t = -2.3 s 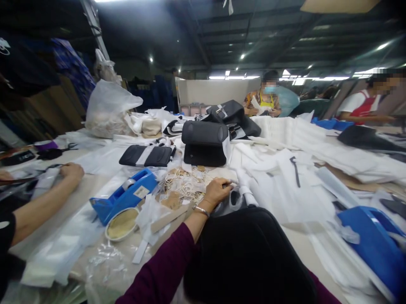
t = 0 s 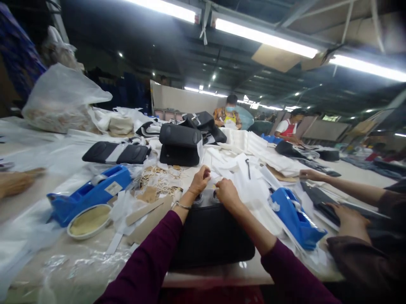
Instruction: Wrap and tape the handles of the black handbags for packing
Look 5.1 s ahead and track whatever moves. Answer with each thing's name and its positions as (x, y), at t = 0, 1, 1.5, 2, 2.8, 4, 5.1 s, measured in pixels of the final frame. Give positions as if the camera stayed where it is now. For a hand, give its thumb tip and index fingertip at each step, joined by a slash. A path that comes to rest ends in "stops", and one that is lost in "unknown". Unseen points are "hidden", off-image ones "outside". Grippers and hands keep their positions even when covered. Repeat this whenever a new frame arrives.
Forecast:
flat black handbag: (213, 235) (213, 235) (213, 235) (213, 235) (213, 235) (213, 244) (207, 238)
translucent white wrapping strip: (213, 181) (205, 184) (207, 194) (209, 222) (211, 228) (215, 252) (208, 250)
left hand: (209, 178)/(210, 174) (203, 191)/(204, 186) (206, 191)/(205, 189) (202, 192)/(207, 191) (208, 198)/(216, 197) (209, 256)/(219, 236) (208, 251)/(217, 233)
right hand: (219, 190)/(215, 191) (209, 180)/(205, 181) (212, 188)/(205, 191) (215, 226)/(209, 233) (217, 253)/(208, 256) outside (218, 271)/(201, 270)

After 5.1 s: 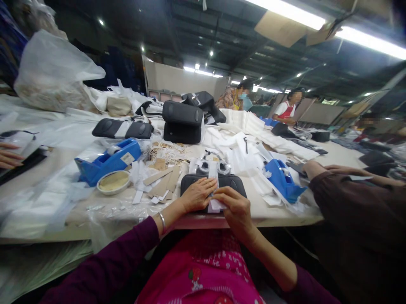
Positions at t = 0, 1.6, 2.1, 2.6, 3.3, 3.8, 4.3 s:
translucent white wrapping strip: (214, 194) (215, 190) (213, 189) (214, 189) (215, 189) (216, 185) (216, 186)
right hand: (223, 201)/(211, 201) (207, 171)/(201, 155) (205, 170)/(200, 156) (211, 170)/(216, 173) (225, 162)/(217, 166) (225, 166)/(214, 164) (304, 172)/(300, 175)

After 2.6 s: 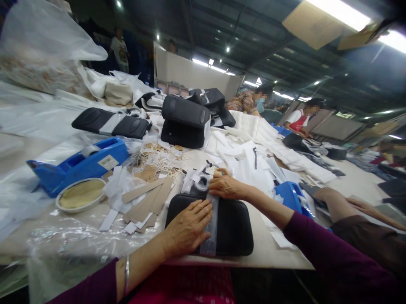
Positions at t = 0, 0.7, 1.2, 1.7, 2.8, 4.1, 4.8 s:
right hand: (210, 193)/(216, 196) (229, 182)/(219, 186) (229, 189)/(215, 184) (330, 210)/(323, 212) unknown

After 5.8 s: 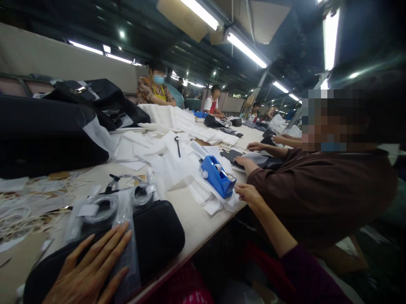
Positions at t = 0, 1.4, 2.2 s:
flat black handbag: (117, 253) (116, 264) (117, 261)
translucent white wrapping strip: (127, 247) (120, 260) (117, 257)
piece of clear tape: (235, 187) (116, 214) hidden
left hand: (123, 266)/(134, 235) (116, 277)/(126, 240) (104, 283)/(120, 243)
right hand: (236, 189)/(238, 190) (123, 218)/(113, 208) (158, 189)/(162, 187)

